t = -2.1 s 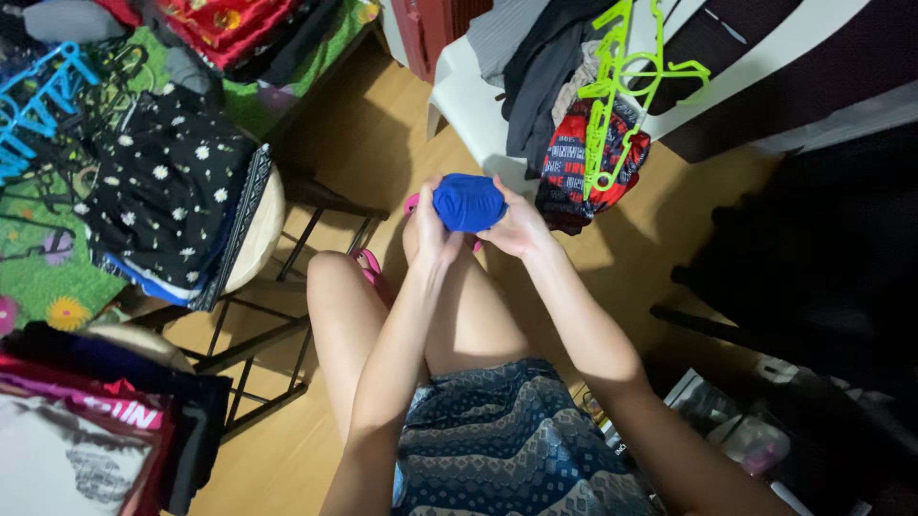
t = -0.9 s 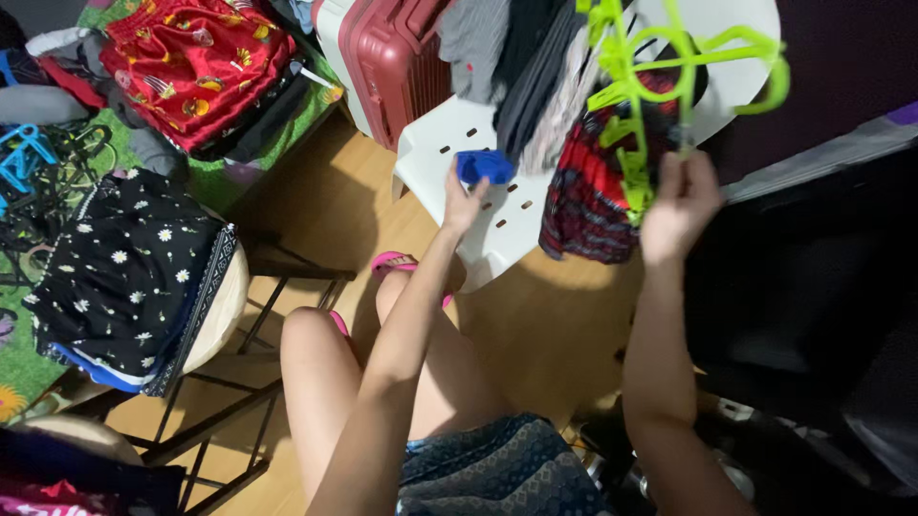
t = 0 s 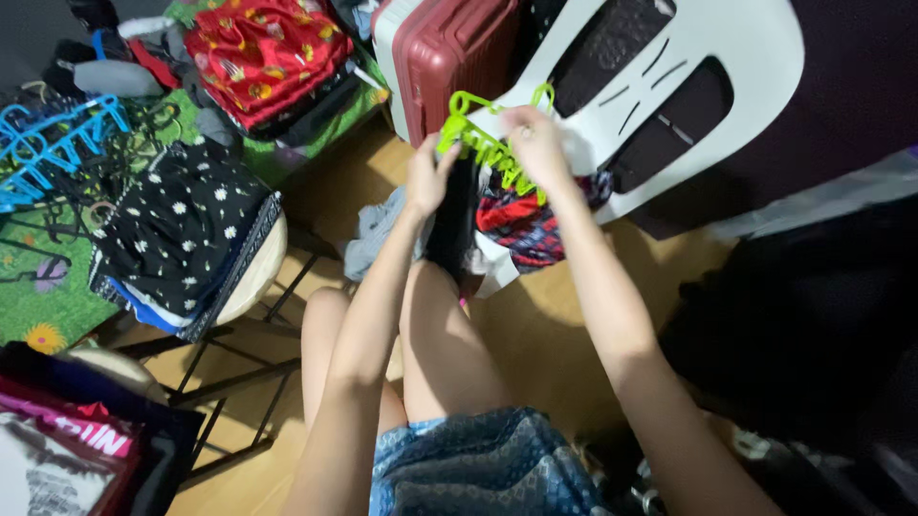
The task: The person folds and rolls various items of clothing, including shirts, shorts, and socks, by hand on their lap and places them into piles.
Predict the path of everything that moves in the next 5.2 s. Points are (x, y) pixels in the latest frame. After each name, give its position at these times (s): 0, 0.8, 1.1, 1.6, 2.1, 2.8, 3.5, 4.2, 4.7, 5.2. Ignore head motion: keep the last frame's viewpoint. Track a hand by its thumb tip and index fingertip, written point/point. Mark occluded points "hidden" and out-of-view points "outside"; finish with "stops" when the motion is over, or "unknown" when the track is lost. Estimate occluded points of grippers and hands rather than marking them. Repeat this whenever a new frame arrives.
lime green clip hanger: (495, 140) (519, 101) (450, 108) hidden hidden hidden hidden (319, 214) stops
gray ribbed shorts: (379, 236) (387, 197) (379, 191) (333, 212) (334, 184) (291, 215) (412, 209) (523, 207) (554, 177) (454, 207)
red and navy patterned shorts: (531, 218) (520, 200) (502, 198) (406, 263) (237, 379) stops
black garment: (450, 215) (446, 179) (429, 219) hidden hidden hidden hidden (370, 201) stops
dark gray garment: (510, 133) (469, 174) hidden hidden hidden hidden hidden hidden (418, 214) (418, 214)
pale beige garment: (478, 247) (489, 155) (476, 173) (450, 205) (422, 242) stops
left hand: (461, 145)/(449, 130) (397, 137)/(387, 140) (373, 130)/(370, 114) (245, 125)/(254, 113) (98, 137)/(92, 122) (155, 147)/(147, 124) (243, 208)/(215, 169) (426, 264)/(417, 237) (512, 259)/(473, 206) (346, 160)/(359, 160)
right hand: (513, 122)/(517, 110) (476, 91)/(492, 77) (405, 177)/(396, 154) (393, 245)/(370, 219) (454, 187)/(423, 154) (406, 215)/(400, 215) (485, 167)/(496, 161) (566, 118)/(565, 108) (596, 128)/(604, 102) (569, 147)/(578, 151)

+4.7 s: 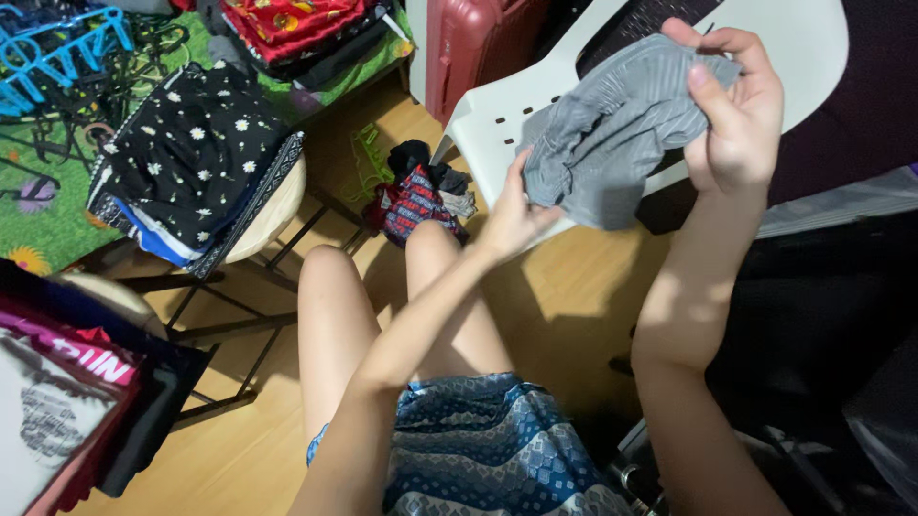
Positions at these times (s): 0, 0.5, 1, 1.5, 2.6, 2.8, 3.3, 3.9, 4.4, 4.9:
gray ribbed shorts: (617, 132) (496, 163) (505, 148) (446, 141) (433, 185) (440, 152) (437, 253) (430, 272) (434, 270) (429, 263)
left hand: (558, 214)/(526, 156) (403, 92)/(415, 96) (495, 124)/(483, 95) (405, 111)/(411, 58) (389, 163)/(390, 158) (369, 171)/(378, 153) (433, 283)/(447, 270) (434, 212)/(424, 206) (397, 193)/(395, 194) (403, 184)/(400, 179)
right hand: (695, 69)/(711, 42) (627, 108)/(632, 117) (527, 127)/(511, 108) (480, 116)/(485, 74) (480, 207)/(472, 184) (486, 189)/(485, 157) (483, 288)/(473, 269) (443, 317)/(454, 267) (445, 323)/(447, 274) (444, 316)/(446, 268)

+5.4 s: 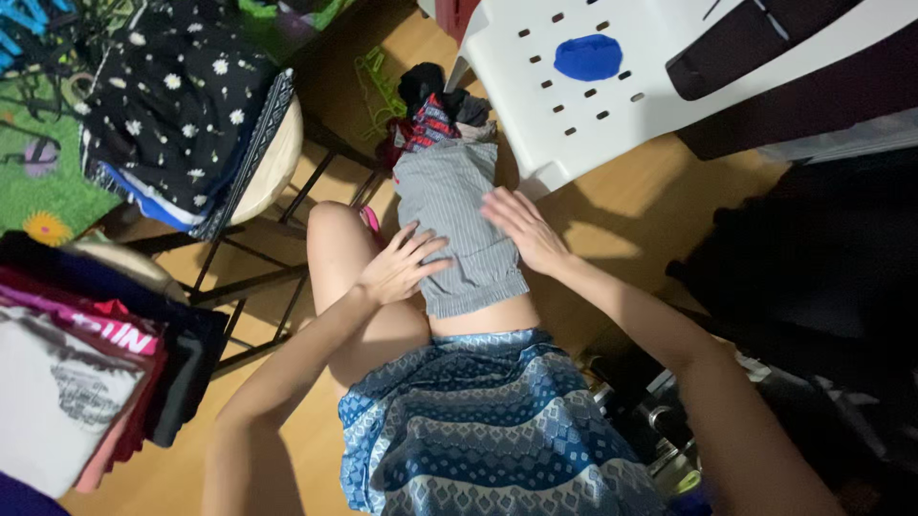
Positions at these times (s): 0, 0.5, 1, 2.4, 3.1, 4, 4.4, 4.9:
lime green clip hanger: (377, 90) (377, 90) (377, 90) (377, 90) (377, 90) (377, 90) (377, 90) (405, 67)
gray ribbed shorts: (459, 226) (447, 193) (451, 192) (434, 180) outside outside outside outside
red and navy patterned shorts: (423, 129) (423, 129) (423, 129) (423, 129) (423, 129) (421, 97) (421, 112) (432, 37)
black garment: (420, 83) (420, 83) (420, 83) (420, 83) (420, 83) (420, 83) (420, 83) (439, 84)
left hand: (417, 272)/(453, 257) (403, 193)/(408, 186) (414, 219)/(389, 190) (371, 198)/(380, 203) outside outside outside outside
right hand: (527, 228)/(493, 202) (501, 178)/(494, 181) (513, 197)/(510, 200) (503, 218)/(500, 217) outside (427, 121)/(416, 110) (431, 131)/(428, 119) (456, 57)/(453, 51)

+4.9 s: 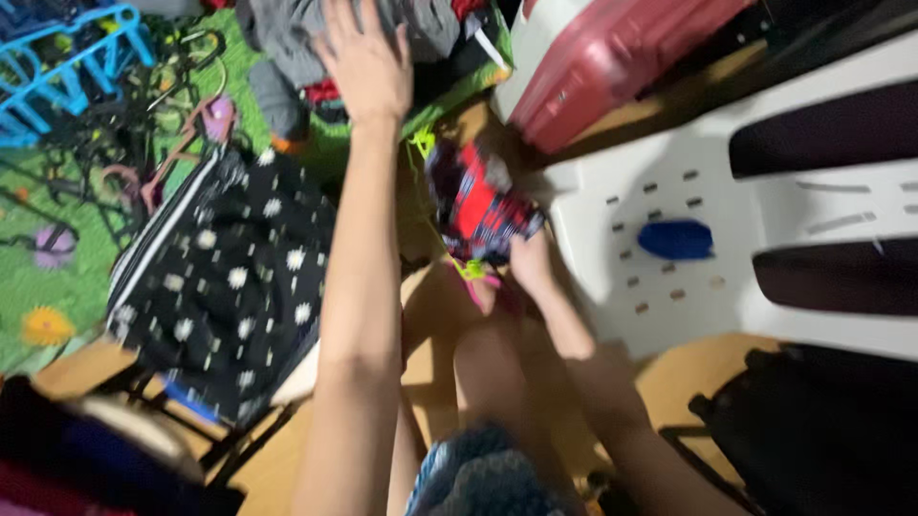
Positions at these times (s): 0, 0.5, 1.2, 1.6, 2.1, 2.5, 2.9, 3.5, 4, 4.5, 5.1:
lime green clip hanger: (438, 201) (562, 242) outside (911, 205) (892, 188) outside (912, 210) (845, 195) (864, 217) outside (867, 245)
red and navy patterned shorts: (480, 204) (897, 350) outside outside stops
black garment: (478, 223) (534, 311) (748, 312) (639, 314) (630, 314) (651, 305) (640, 327) stops
dark gray garment: hidden hidden (747, 96) (657, 189) (651, 213) (682, 211) hidden hidden hidden hidden hidden
pale beige garment: hidden hidden hidden hidden (769, 254) hidden hidden hidden hidden outside outside
left hand: (399, 34)/outside (503, 301)/(454, 270) (820, 266)/(804, 231) (721, 307)/(725, 261) (663, 313)/(687, 276) (715, 307)/(741, 258) (877, 339)/(883, 246) (774, 287)/(766, 258) (740, 235)/(730, 230) (743, 211)/(734, 201) (775, 271)/(778, 243)
right hand: (505, 229)/(502, 217) outside outside (808, 348)/(853, 298) outside outside outside (875, 339)/outside (890, 368)/outside outside (855, 352)/(876, 332)

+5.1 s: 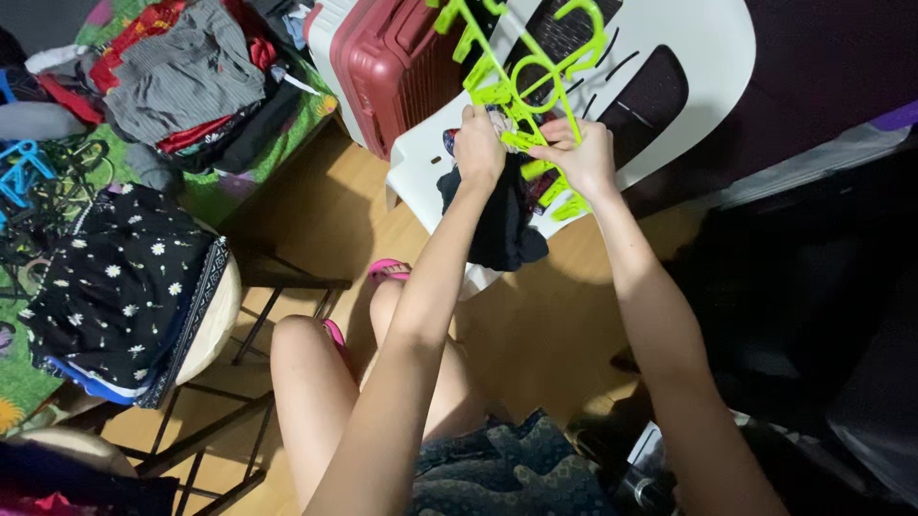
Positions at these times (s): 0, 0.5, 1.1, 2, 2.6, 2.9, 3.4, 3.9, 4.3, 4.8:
lime green clip hanger: (524, 86) (533, 81) (537, 58) (562, 38) (600, 32) (452, 54) (38, 173) outside stops
red and navy patterned shorts: (534, 175) (534, 175) (546, 176) (547, 172) (495, 161) (495, 161) (495, 161) (495, 161) (497, 152) (484, 151)
pale beige garment: (495, 122) (458, 178) stops
left hand: (495, 128)/(483, 108) (476, 142)/(476, 101) (553, 114)/(516, 55) (562, 84)/(559, 67) (574, 80)/(553, 19) (459, 204)/(459, 173) outside (365, 226)/(371, 224) (457, 242)/(459, 239) (434, 233)/(438, 227)
right hand: (534, 149)/(543, 133) (580, 154)/(588, 139) (576, 127)/(576, 109) (596, 117)/(596, 99) (609, 52)/(618, 34) (446, 113)/(439, 103) (287, 212)/(280, 209) (415, 182)/(410, 170) (510, 149)/(509, 150) (486, 136)/(493, 93)

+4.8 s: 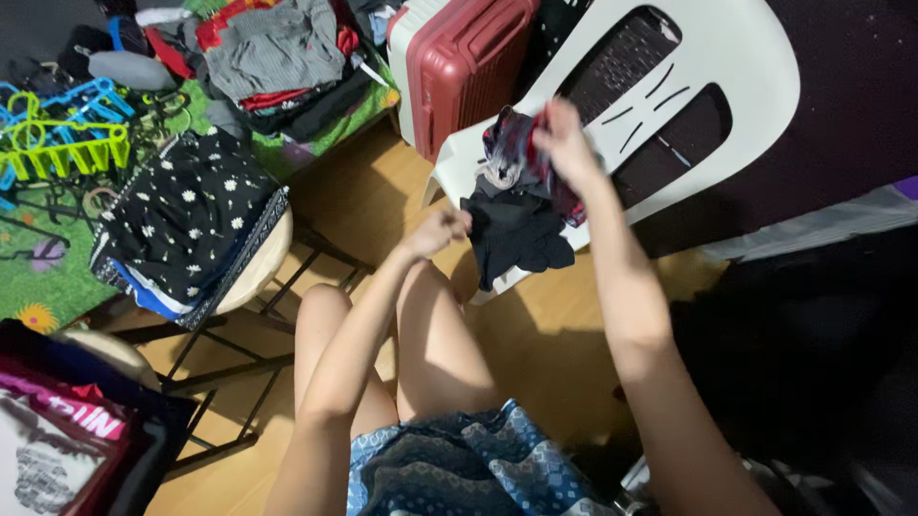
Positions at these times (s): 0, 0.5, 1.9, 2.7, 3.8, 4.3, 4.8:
red and navy patterned shorts: (528, 155) (515, 139) (317, 225) (363, 259) (345, 223) (364, 285) (409, 355)
left hand: (467, 224)/(471, 221) (460, 181)/(446, 130) (188, 171)/(183, 162) (203, 219)/(206, 206) (311, 184)/(303, 164) (312, 343)/(323, 319) (381, 425)/(395, 418)
right hand: (534, 140)/(546, 103) (579, 144)/(592, 54) (444, 156)/(443, 146) (477, 190)/(494, 173) (383, 191)/(368, 118) (437, 301)/(422, 278) (475, 413)/(471, 392)

